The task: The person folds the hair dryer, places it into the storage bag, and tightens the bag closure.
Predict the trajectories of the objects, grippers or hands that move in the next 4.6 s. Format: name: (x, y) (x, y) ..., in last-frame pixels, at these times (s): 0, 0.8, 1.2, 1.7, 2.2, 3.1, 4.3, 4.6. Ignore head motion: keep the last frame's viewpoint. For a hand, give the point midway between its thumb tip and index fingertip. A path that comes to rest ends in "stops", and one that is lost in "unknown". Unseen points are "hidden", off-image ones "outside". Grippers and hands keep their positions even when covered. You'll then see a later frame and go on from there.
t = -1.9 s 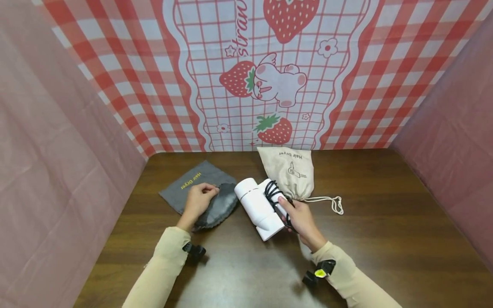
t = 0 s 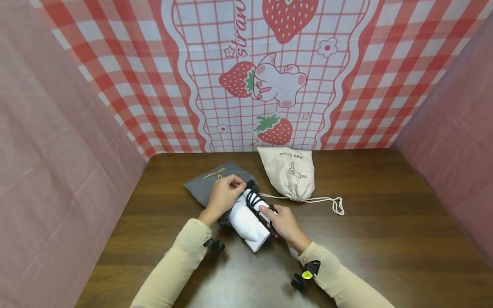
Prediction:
gray drawstring bag with yellow print: (219, 188) (220, 189) (218, 192) (217, 189) (218, 197) (223, 178) (222, 192) (223, 193)
left hand: (249, 184) (254, 183) (252, 181) (252, 175) (247, 184) (253, 186) (242, 202) (239, 197)

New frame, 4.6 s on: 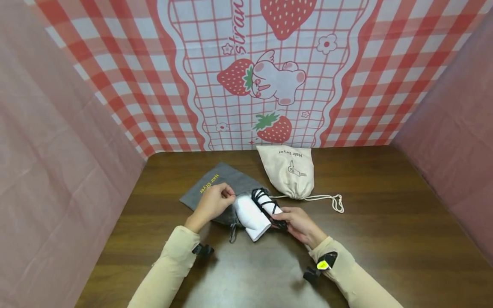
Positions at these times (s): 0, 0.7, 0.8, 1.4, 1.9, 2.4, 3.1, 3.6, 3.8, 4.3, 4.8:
left hand: (239, 196) (246, 191) (248, 191) (254, 197) (250, 202) (249, 207) (245, 215) (243, 217) (243, 217) (232, 217) (220, 216)
right hand: (275, 213) (273, 205) (271, 203) (256, 198) (253, 204) (276, 204) (269, 204) (268, 205) (266, 204) (265, 198) (272, 196)

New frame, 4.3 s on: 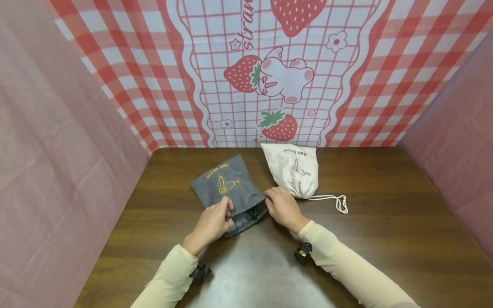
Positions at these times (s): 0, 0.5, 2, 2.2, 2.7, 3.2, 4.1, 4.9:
gray drawstring bag with yellow print: (230, 192) (232, 190) (236, 197) (236, 197) (236, 194) (237, 186) (238, 188) (239, 173)
left hand: (236, 215) (224, 213) (216, 236) (216, 238) (210, 217) (195, 200) (192, 187) (202, 176)
right hand: (269, 197) (276, 195) (278, 227) (278, 219) (289, 202) (312, 185) (318, 184) (296, 183)

